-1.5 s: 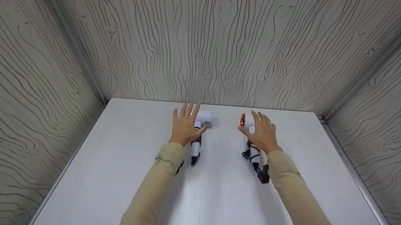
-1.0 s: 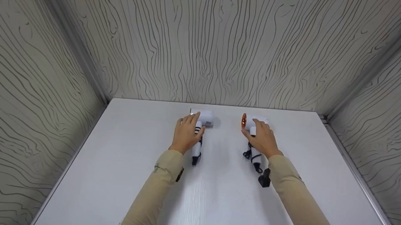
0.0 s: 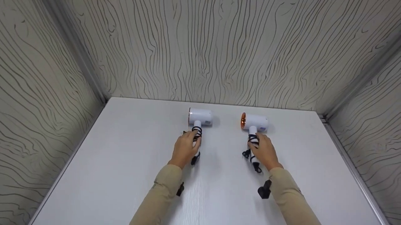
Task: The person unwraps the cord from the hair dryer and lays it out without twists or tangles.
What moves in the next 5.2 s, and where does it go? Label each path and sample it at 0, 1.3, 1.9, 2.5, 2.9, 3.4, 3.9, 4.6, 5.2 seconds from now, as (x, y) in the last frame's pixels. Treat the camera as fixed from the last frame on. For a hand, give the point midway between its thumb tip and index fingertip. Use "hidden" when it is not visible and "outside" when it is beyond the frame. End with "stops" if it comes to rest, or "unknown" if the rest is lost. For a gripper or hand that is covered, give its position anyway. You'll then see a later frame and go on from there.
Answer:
white hair dryer with copper rim and black cord: (253, 131) (253, 131) (253, 131) (254, 132) (254, 132) (251, 131) (248, 132) (242, 133) (235, 135)
left hand: (204, 141) (206, 154) (206, 154) (207, 155) (207, 155) (203, 152) (202, 151) (200, 149) (200, 148)
right hand: (258, 143) (261, 150) (259, 150) (262, 152) (262, 153) (262, 152) (260, 153) (256, 154) (251, 154)

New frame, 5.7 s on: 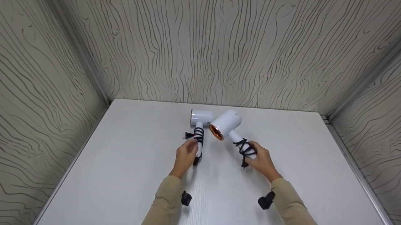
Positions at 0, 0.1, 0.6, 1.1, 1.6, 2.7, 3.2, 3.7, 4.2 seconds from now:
white hair dryer with copper rim and black cord: (234, 136) (234, 136) (232, 139) (228, 142) (225, 144) (220, 147) (218, 149) stops
right hand: (252, 156) (251, 155) (250, 157) (247, 158) (244, 160) (239, 162) (237, 164) (238, 161) (241, 161)

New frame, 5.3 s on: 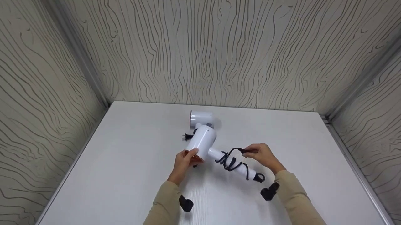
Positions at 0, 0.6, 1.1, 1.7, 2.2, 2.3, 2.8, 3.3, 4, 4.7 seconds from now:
white hair dryer with copper rim and black cord: (215, 154) (214, 154) (210, 148) (203, 139) (201, 137) (201, 137) (199, 136) (200, 136) (202, 138) (206, 138)
left hand: (202, 155) (202, 156) (198, 153) (192, 149) (191, 148) (191, 147) (188, 147) (187, 145) (187, 146) (191, 147)
right hand: (247, 159) (252, 149) (253, 149) (254, 158) (255, 166) (256, 168) (256, 173) (256, 171) (259, 166) (257, 166)

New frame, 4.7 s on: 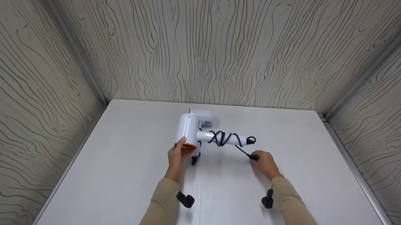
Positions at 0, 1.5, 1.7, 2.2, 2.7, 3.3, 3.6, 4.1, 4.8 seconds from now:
right hand: (255, 164) (247, 155) (248, 155) (250, 150) (254, 146) (258, 147) (257, 149) (259, 153) (254, 162)

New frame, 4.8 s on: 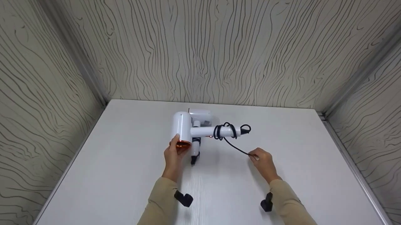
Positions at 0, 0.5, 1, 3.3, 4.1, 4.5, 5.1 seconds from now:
white hair dryer with copper rim and black cord: (199, 132) (199, 132) (200, 132) (204, 137) (205, 139) (204, 139) (200, 135)
left hand: (184, 142) (183, 141) (184, 141) (188, 145) (191, 147) (189, 146) (186, 145)
right hand: (254, 161) (249, 166) (249, 166) (241, 144) (254, 132) (259, 132) (267, 138)

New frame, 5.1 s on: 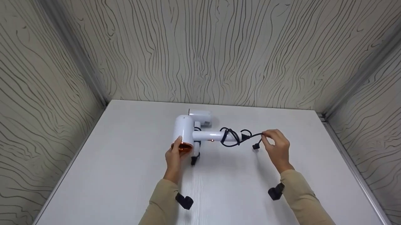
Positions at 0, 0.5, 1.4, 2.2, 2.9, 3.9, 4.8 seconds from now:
right hand: (267, 139) (267, 152) (257, 165) (255, 167) (252, 168) (253, 167) (235, 161)

